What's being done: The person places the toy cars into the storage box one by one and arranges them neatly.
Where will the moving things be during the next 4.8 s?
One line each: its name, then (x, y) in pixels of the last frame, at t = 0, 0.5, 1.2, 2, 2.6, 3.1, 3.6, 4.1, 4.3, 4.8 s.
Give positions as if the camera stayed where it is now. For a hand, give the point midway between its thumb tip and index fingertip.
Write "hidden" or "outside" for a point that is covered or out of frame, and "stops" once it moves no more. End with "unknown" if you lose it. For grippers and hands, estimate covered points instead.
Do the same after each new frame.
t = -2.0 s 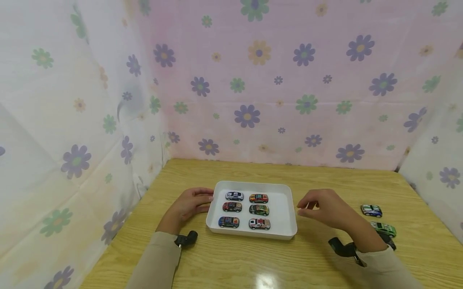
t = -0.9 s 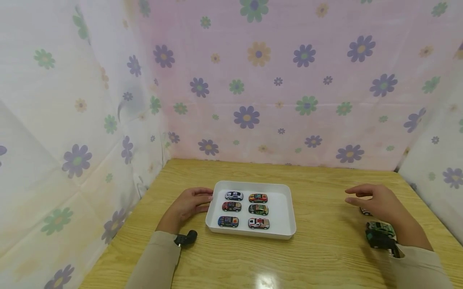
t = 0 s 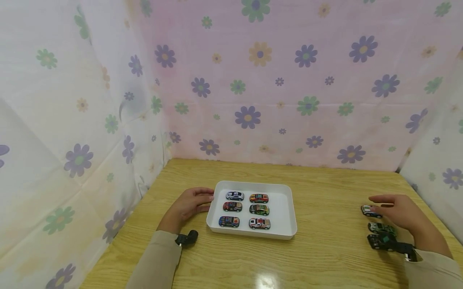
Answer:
white, blue and green toy car: (372, 211) (371, 211) (366, 210) (352, 209) (342, 208) (340, 209) (330, 203) (318, 198) (314, 195) (301, 190)
right hand: (364, 202) (367, 206) (362, 207) (346, 205) (336, 205) (334, 205) (325, 201) (312, 195) (308, 193) (295, 187)

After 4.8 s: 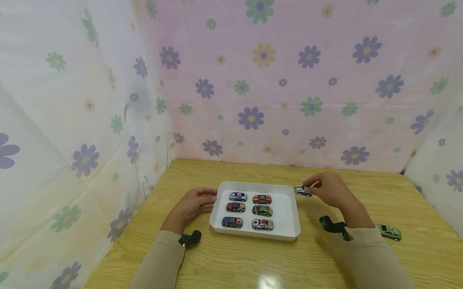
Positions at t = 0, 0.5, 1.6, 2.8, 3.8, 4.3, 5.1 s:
white, blue and green toy car: (304, 190) (289, 190) (285, 201) stops
right hand: (299, 188) (285, 187) (279, 198) (279, 196) (328, 197) (367, 207) (381, 226)

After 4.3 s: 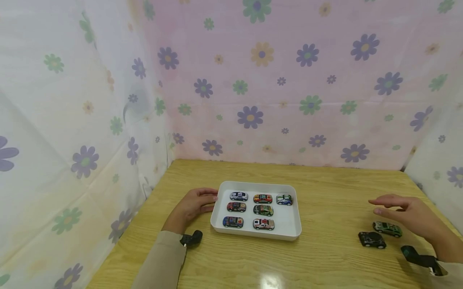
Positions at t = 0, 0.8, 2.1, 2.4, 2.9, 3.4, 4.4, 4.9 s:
green toy car: (387, 229) (387, 229) (363, 203) (352, 196) (335, 192) (310, 193) (287, 202) (284, 205)
right hand: (367, 205) (381, 224) (358, 199) (347, 193) (329, 189) (304, 190) (281, 199) (277, 203)

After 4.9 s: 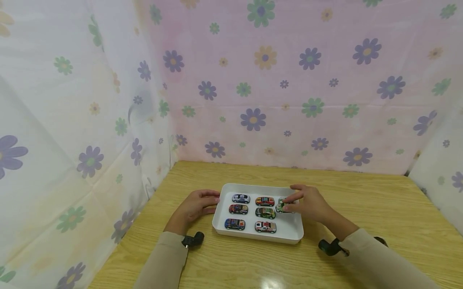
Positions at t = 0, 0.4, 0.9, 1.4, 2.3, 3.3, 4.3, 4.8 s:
black toy car: (378, 242) (378, 242) (378, 242) (378, 242) (378, 242) (378, 242) (370, 237) (349, 228)
right hand: (279, 205) (279, 208) (278, 211) (280, 207) (302, 202) (364, 228) (365, 232) (345, 224)

